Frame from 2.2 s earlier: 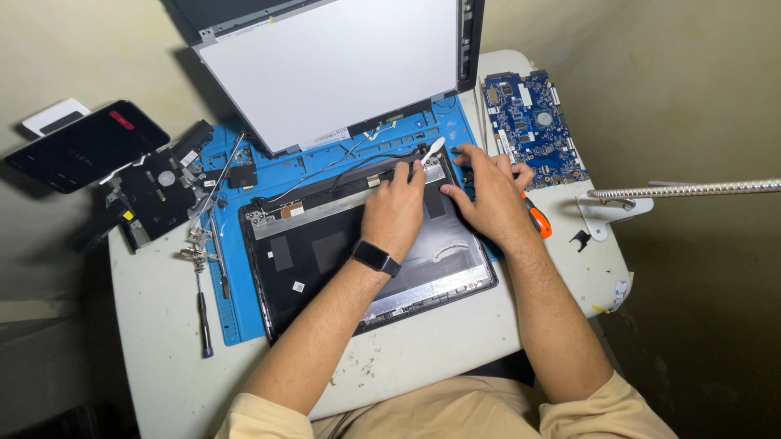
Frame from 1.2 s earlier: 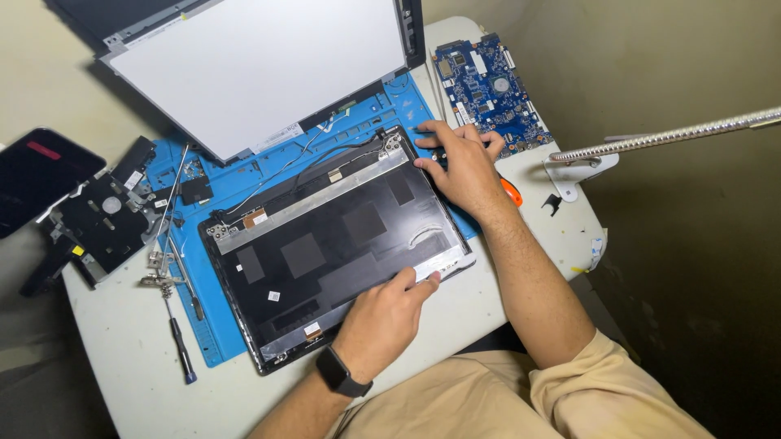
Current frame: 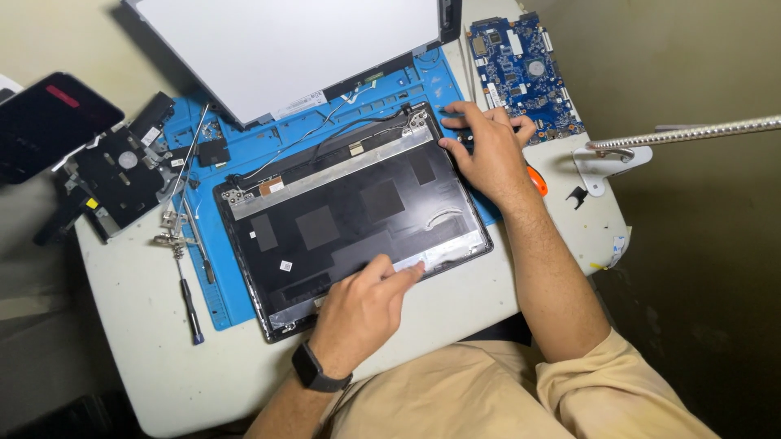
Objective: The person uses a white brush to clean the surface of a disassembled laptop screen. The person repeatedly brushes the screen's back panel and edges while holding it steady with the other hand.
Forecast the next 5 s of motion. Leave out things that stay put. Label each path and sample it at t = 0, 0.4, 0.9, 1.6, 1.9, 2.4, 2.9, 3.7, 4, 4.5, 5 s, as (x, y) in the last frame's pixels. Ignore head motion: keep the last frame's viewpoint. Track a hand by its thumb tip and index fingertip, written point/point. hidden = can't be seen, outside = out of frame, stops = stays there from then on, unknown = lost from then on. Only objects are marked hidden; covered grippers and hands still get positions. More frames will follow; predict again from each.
white toothbrush: (425, 267) (398, 271) (400, 289) (271, 327) (325, 311) (260, 335) (218, 320) (197, 327) (209, 335) (216, 312) (210, 246)
left hand: (397, 280)/(421, 269) (376, 283)/(395, 271) (379, 300)/(397, 289) (258, 341)/(266, 334) (313, 322)/(319, 324) (249, 352)/(260, 345) (213, 334)/(214, 328) (192, 340)/(191, 337) (202, 350)/(203, 341) (210, 329)/(214, 318) (215, 264)/(209, 252)
right hand: (440, 144)/(447, 110) (435, 133)/(433, 111) (414, 148)/(428, 116) (368, 234)/(354, 194) (362, 237)/(346, 198) (366, 237)/(343, 198) (366, 237)/(335, 196) stops

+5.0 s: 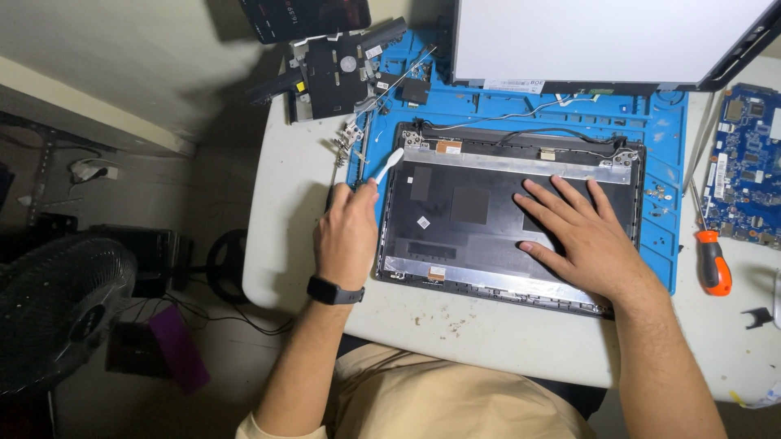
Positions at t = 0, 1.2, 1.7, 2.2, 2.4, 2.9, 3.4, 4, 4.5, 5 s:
white toothbrush: (376, 179) (391, 150) (375, 236) (387, 157) (389, 156) (406, 178) (466, 164) (460, 166) (459, 167) (449, 165)
left hand: (373, 197)/(371, 184) (378, 180)/(387, 158) (357, 265)/(368, 239) (377, 185)/(385, 164) (377, 187)/(387, 165) (388, 206)/(401, 184) (443, 190)/(462, 169) (439, 192)/(455, 172) (440, 194)/(456, 171) (434, 194)/(449, 171)

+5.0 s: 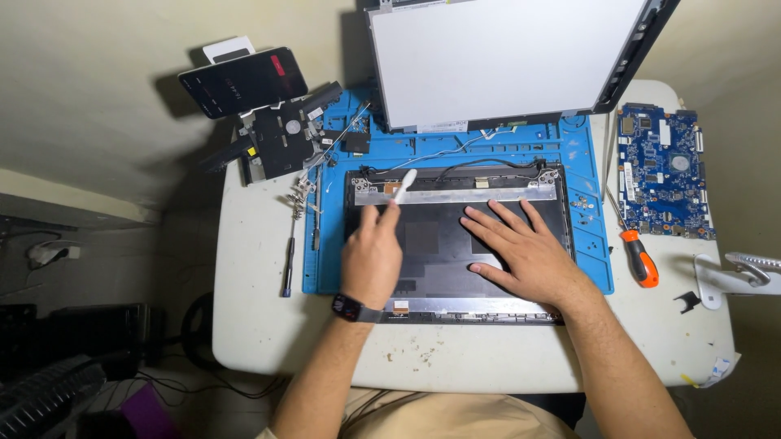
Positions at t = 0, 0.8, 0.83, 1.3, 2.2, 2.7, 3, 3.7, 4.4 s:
white toothbrush: (395, 201) (386, 204) (375, 203) (412, 202) (429, 196) (359, 204) (425, 202) (351, 201) (454, 193)
left hand: (386, 229)/(396, 207) (375, 233)/(385, 209) (366, 234)/(375, 210) (399, 231)/(410, 207) (409, 218)/(426, 201) (346, 226)/(357, 209) (405, 225)/(421, 207) (337, 227)/(349, 206) (434, 210)/(449, 197)

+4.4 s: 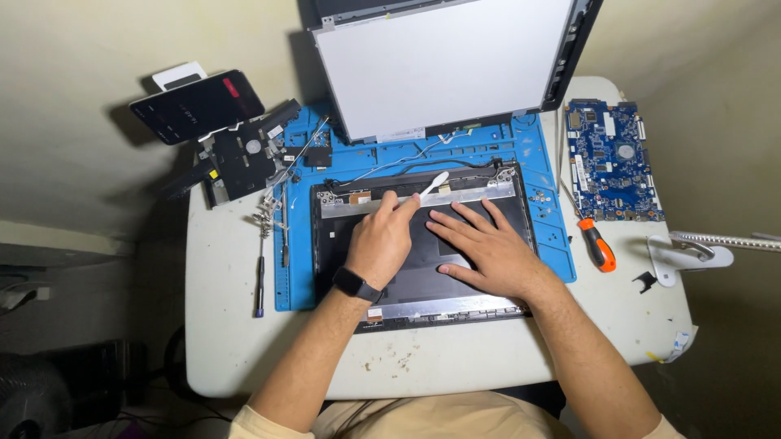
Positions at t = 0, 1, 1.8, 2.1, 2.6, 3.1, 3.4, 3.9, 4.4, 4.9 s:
white toothbrush: (420, 198) (448, 192) (450, 194) (443, 189) (453, 191) (462, 188) (485, 178) (486, 200) (501, 274) (503, 316)
left hand: (402, 216)/(416, 202) (435, 203)/(445, 196) (436, 204)/(449, 197) (431, 199)/(442, 192) (441, 202)/(452, 195) (445, 199)/(458, 191) (468, 193)/(484, 179) (469, 212)/(483, 207) (484, 281)/(493, 282) (475, 316)/(499, 314)
right hand: (437, 269)/(428, 225) (466, 223)/(494, 183) (471, 216)/(495, 181) (471, 214)/(489, 182) (472, 213)/(494, 179) (487, 210)/(521, 173) (487, 210)/(523, 172) (534, 201)/(535, 168) (521, 201)/(531, 172) (521, 202)/(530, 174)

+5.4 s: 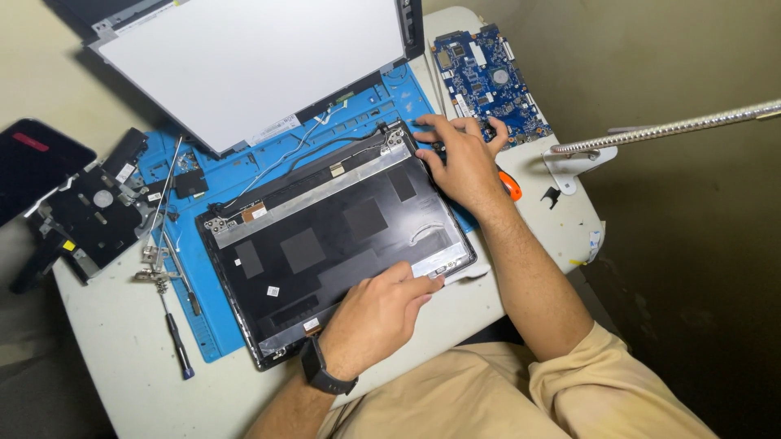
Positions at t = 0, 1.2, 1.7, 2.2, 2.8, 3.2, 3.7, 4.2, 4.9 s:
white toothbrush: (445, 282) (337, 330) (321, 339) (205, 330) (245, 193) (251, 197) (258, 199) (258, 198) (243, 204)
left hand: (424, 297)/(440, 286) (309, 360)/(330, 331) (300, 372)/(314, 340) (197, 363)/(200, 336) (243, 205)/(241, 189) (246, 210)/(245, 196) (252, 212)/(253, 198) (253, 213)/(252, 197) (241, 216)/(239, 204)
right hand: (420, 152)/(418, 123) (403, 149)/(402, 127) (405, 149)/(395, 130) (392, 162)/(376, 140) (363, 167)/(357, 154) (364, 175)/(361, 159) stops

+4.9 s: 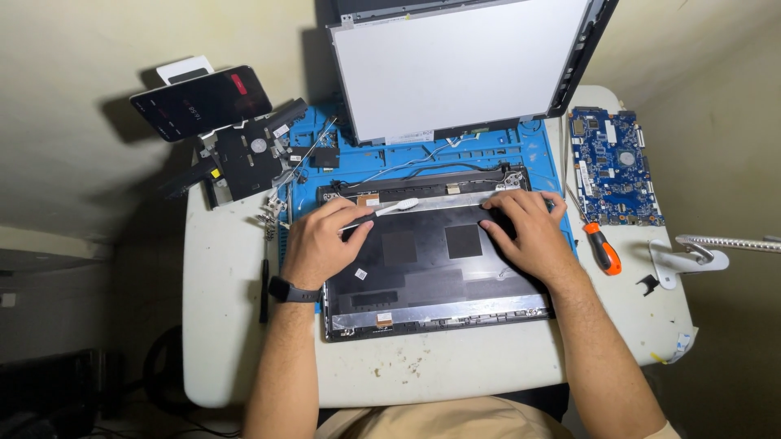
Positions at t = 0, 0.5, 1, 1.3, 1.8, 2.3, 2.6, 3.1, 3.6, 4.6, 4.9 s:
white toothbrush: (375, 213) (398, 214) (392, 234) (370, 231) (409, 247) (416, 258) (433, 236) (426, 261) (379, 243) (312, 275) (309, 283)
left hand: (368, 223)/(371, 213) (393, 219)/(390, 222) (386, 238)/(387, 239) (362, 236)/(366, 236) (405, 254)/(404, 252) (407, 264)/(407, 264) (428, 245)/(425, 246) (419, 272)/(418, 271) (375, 254)/(373, 257) (307, 289)/(307, 285) (305, 296)/(307, 295)
right hand: (484, 224)/(486, 208) (484, 224)/(485, 209) (485, 224)/(486, 210) (482, 226)/(485, 209) (482, 226)/(485, 209) (483, 228)/(488, 211) (493, 218)/(490, 212) (500, 214)/(493, 210) (493, 216)/(490, 210) stops

